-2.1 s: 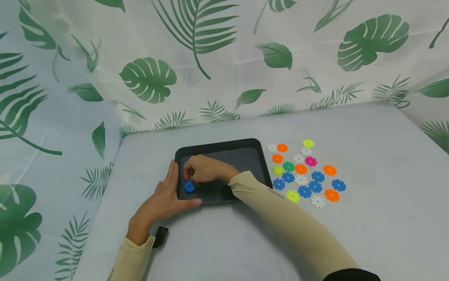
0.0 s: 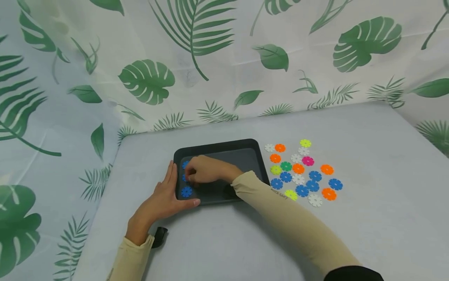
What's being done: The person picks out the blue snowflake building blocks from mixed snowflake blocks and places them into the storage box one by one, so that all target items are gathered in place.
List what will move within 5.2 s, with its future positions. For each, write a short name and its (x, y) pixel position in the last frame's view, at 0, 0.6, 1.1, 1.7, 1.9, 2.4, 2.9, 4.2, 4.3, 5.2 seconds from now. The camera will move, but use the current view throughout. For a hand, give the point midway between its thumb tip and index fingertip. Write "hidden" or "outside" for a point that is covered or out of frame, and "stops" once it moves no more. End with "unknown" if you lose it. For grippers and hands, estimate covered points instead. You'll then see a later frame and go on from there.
right hand: (196, 181) (195, 168) (210, 164) (241, 158) (256, 157) (290, 158) (316, 162) (341, 183) (342, 183) (348, 176)

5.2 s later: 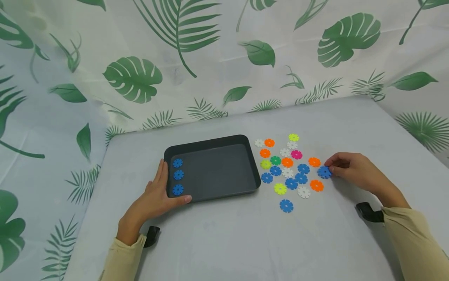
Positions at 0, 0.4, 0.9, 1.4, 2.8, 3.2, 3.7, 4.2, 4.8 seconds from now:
blue snowflake block: (325, 173) (320, 170) (312, 163) (302, 159) (274, 149) (263, 146) (251, 146) (240, 147) (227, 149)
right hand: (334, 168) (330, 165) (320, 159) (311, 155) (283, 145) (274, 142) (262, 141) (251, 142) (238, 144)

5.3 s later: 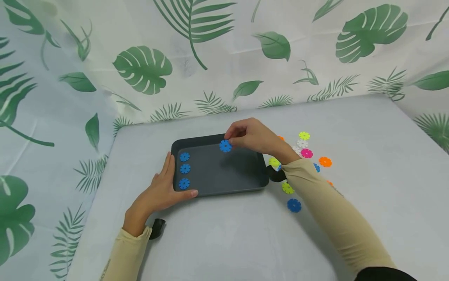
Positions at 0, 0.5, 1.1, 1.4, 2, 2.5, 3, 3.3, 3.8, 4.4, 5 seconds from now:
blue snowflake block: (226, 146) (213, 147) (200, 147) (198, 147) (195, 152) (196, 153) stops
right hand: (235, 141) (223, 142) (210, 142) (207, 143) (204, 147) (206, 148) (208, 150) (210, 151) (206, 144) (215, 137) (247, 133)

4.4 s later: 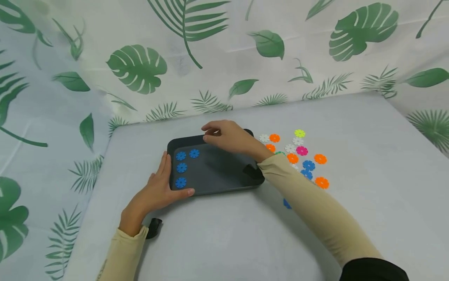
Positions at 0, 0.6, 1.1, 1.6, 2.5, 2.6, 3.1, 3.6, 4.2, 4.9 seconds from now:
blue snowflake block: (287, 204) (287, 204) (287, 204) (287, 204) (287, 204) (291, 203) (291, 202) (286, 200) (272, 189) (256, 177)
right hand: (211, 135) (243, 131) (272, 140) (295, 156) (293, 199) (293, 202) (295, 203) (292, 194) (280, 183) (265, 172)

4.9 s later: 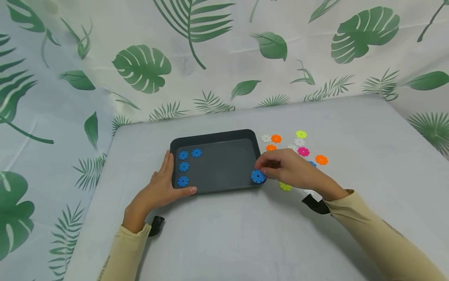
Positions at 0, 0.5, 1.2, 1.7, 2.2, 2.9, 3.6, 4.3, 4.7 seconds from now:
blue snowflake block: (258, 176) (246, 167) (224, 156) (208, 151) (199, 153) (196, 161) stops
right hand: (267, 171) (254, 162) (233, 151) (217, 147) (207, 147) (205, 156) (207, 158) (205, 154) (210, 148)

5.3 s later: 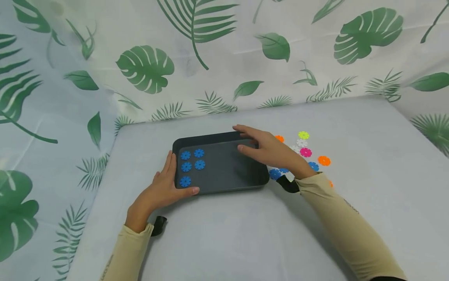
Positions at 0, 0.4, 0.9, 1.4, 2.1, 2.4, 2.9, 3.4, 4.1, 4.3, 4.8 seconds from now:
blue snowflake block: (313, 166) (313, 166) (313, 166) (313, 166) (313, 166) (313, 166) (312, 163) (305, 158) (293, 155) (288, 154) (271, 150)
right hand: (243, 138) (268, 137) (295, 146) (313, 159) (318, 167) (319, 166) (320, 159) (313, 154) (300, 151) (296, 150) (280, 146)

